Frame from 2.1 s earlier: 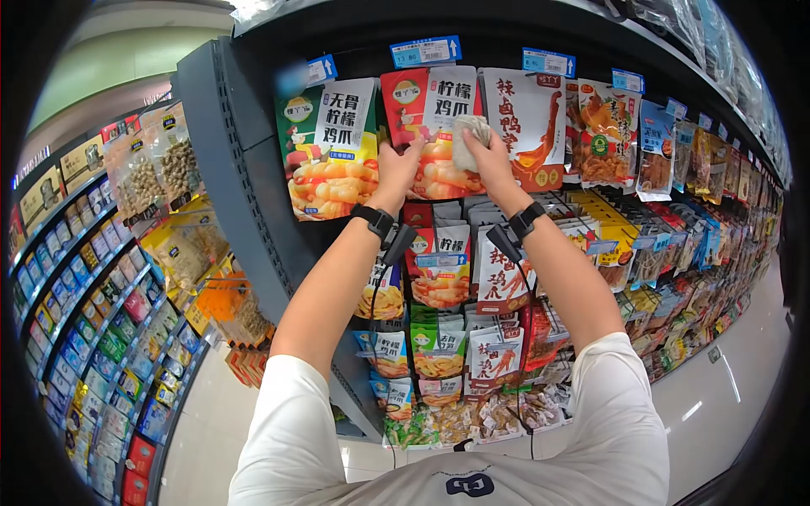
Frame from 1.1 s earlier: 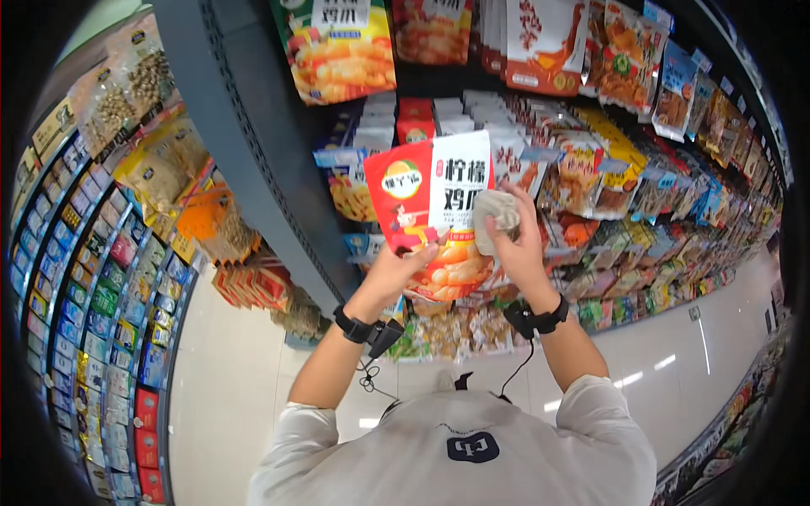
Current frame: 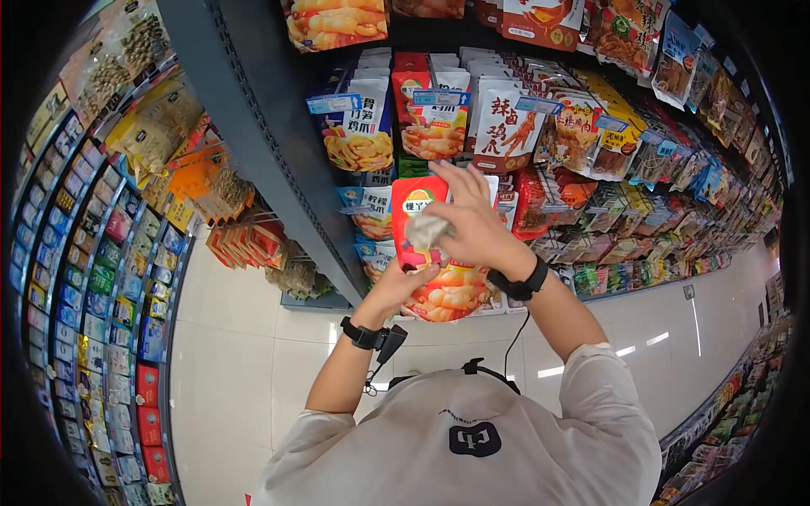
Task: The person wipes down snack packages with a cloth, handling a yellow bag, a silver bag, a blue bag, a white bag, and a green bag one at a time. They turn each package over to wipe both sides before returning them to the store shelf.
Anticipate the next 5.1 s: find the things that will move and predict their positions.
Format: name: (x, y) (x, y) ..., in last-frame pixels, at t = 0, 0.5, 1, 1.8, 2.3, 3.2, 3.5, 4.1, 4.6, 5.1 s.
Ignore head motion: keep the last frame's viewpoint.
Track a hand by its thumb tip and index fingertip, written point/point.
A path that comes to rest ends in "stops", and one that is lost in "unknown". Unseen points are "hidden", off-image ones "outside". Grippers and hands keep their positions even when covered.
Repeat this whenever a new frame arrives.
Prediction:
red and white lemon chicken feet snack bag: (443, 247) (455, 254) (463, 234) (463, 218) (458, 211) (440, 205) stops
crumpled grey-white cloth: (427, 230) (444, 187) (452, 201) (486, 211) (508, 212) (498, 220) (514, 208) (495, 218) (489, 290) (520, 227)
left hand: (437, 269)/(435, 252) (458, 264)/(453, 248) (465, 252)/(461, 241) (466, 237)/(461, 220) (460, 231)/(463, 216) (414, 212)/(436, 207) (416, 206)/(436, 202) (430, 223)/(458, 210) (426, 222)/(460, 212) (436, 221)/(448, 207)
right hand: (444, 229)/(434, 212) (459, 197)/(452, 176) (463, 222)/(455, 201) (500, 225)/(494, 200) (506, 222)/(504, 203) (508, 230)/(495, 202) (509, 213)/(504, 194) (505, 231)/(497, 204) (504, 278)/(481, 268) (521, 238)/(521, 219)

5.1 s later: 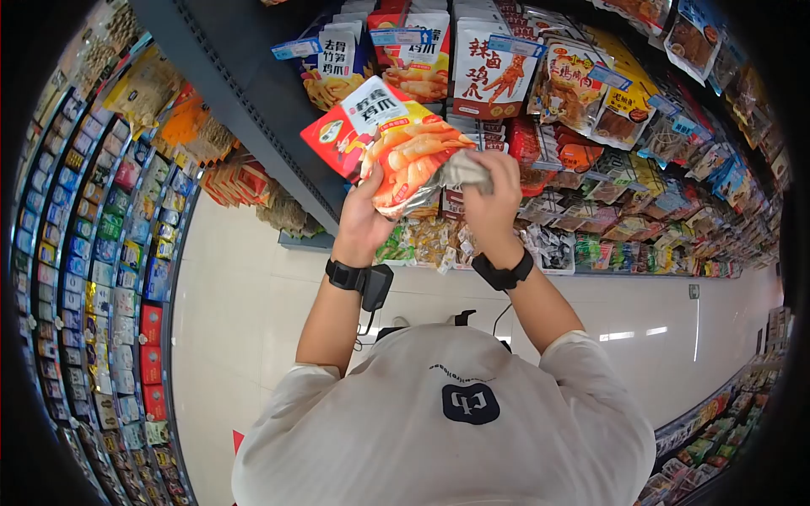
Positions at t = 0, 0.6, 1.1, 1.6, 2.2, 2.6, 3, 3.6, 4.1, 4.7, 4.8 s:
red and white lemon chicken feet snack bag: (386, 143) (400, 126) (413, 112) (448, 141) (438, 179) (441, 187) (449, 196) (449, 197) (453, 202) (435, 172) (433, 175)
crumpled grey-white cloth: (464, 171) (444, 190) (441, 157) (459, 156) (480, 157) (502, 129) (493, 125) (482, 120) (475, 118) (436, 191) (466, 164)
right hand: (468, 184)/(464, 161) (450, 202)/(445, 179) (427, 169)/(446, 130) (486, 159)/(479, 145) (473, 159)/(491, 134) (488, 126)/(506, 114) (475, 141)/(483, 118) (463, 130)/(481, 113) (469, 136)/(479, 110) (454, 209)/(425, 184) (472, 188)/(457, 156)

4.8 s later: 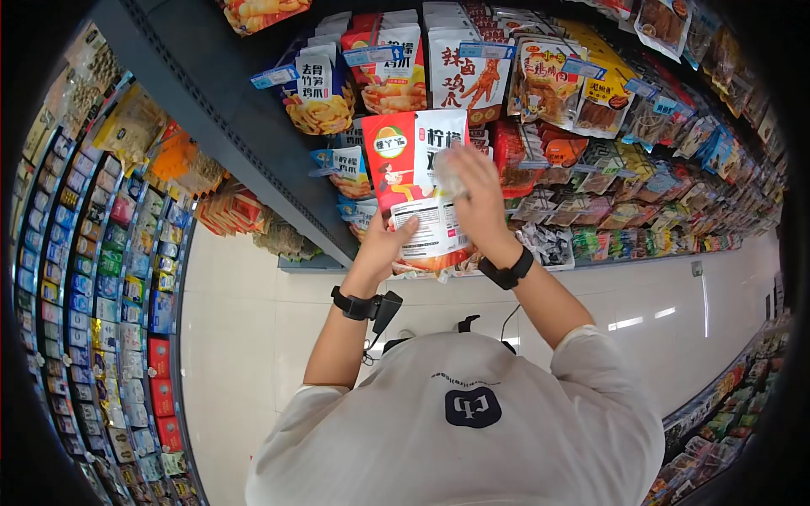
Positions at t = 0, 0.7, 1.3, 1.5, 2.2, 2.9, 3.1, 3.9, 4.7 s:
red and white lemon chicken feet snack bag: (418, 188) (390, 161) (376, 159) (377, 157) (376, 171) (369, 154) (355, 168) (373, 6) outside
crumpled grey-white cloth: (448, 175) (435, 195) (444, 205) (427, 217) (384, 247) (367, 204) (382, 192) (441, 5) outside
left hand: (418, 218)/(408, 198) (390, 194)/(387, 179) (380, 186)/(377, 173) (385, 185)/(381, 169) (349, 195)/(382, 184) (351, 196)/(377, 183) (333, 200)/(358, 183) (298, 4)/outside outside
right hand: (456, 197)/(438, 168) (456, 203)/(437, 174) (452, 206)/(435, 181) (433, 221)/(414, 202) (412, 244)/(376, 228) (391, 222)/(362, 191) (398, 213)/(372, 187) outside outside

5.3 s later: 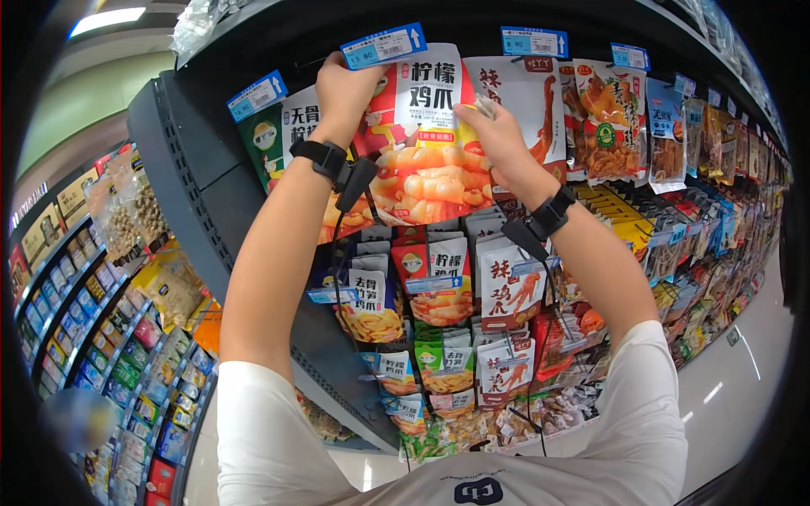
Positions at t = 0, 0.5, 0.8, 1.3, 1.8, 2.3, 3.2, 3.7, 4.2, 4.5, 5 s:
green and white boneless chicken feet snack bag: (283, 152) (283, 152) (283, 152) (283, 152) (283, 152) (283, 152) (283, 152) (283, 152) (277, 182) (293, 171) (270, 177)
crumpled grey-white cloth: (486, 109) (486, 109) (485, 112) (479, 112) (480, 125) (500, 167) (472, 212) (424, 280) (363, 222) (338, 191) (330, 193)
left hand: (387, 59)/(365, 59) (389, 59)/(370, 62) (386, 64)/(368, 65) (385, 65)/(371, 67) (387, 75)/(368, 86) (378, 67)/(372, 64) (358, 80)/(347, 55) (307, 305)/(306, 298) (292, 215)/(268, 205) (289, 191)/(267, 200) (278, 188)/(260, 193)
right hand: (458, 107)/(457, 105) (459, 109)/(456, 108) (460, 111)/(455, 111) (455, 112)/(452, 111) (460, 128)/(475, 128) (482, 171)/(496, 160) (452, 227)/(459, 193) (405, 283)/(411, 258) (346, 221)/(368, 196) (320, 186)/(334, 171) (315, 187)/(328, 175)

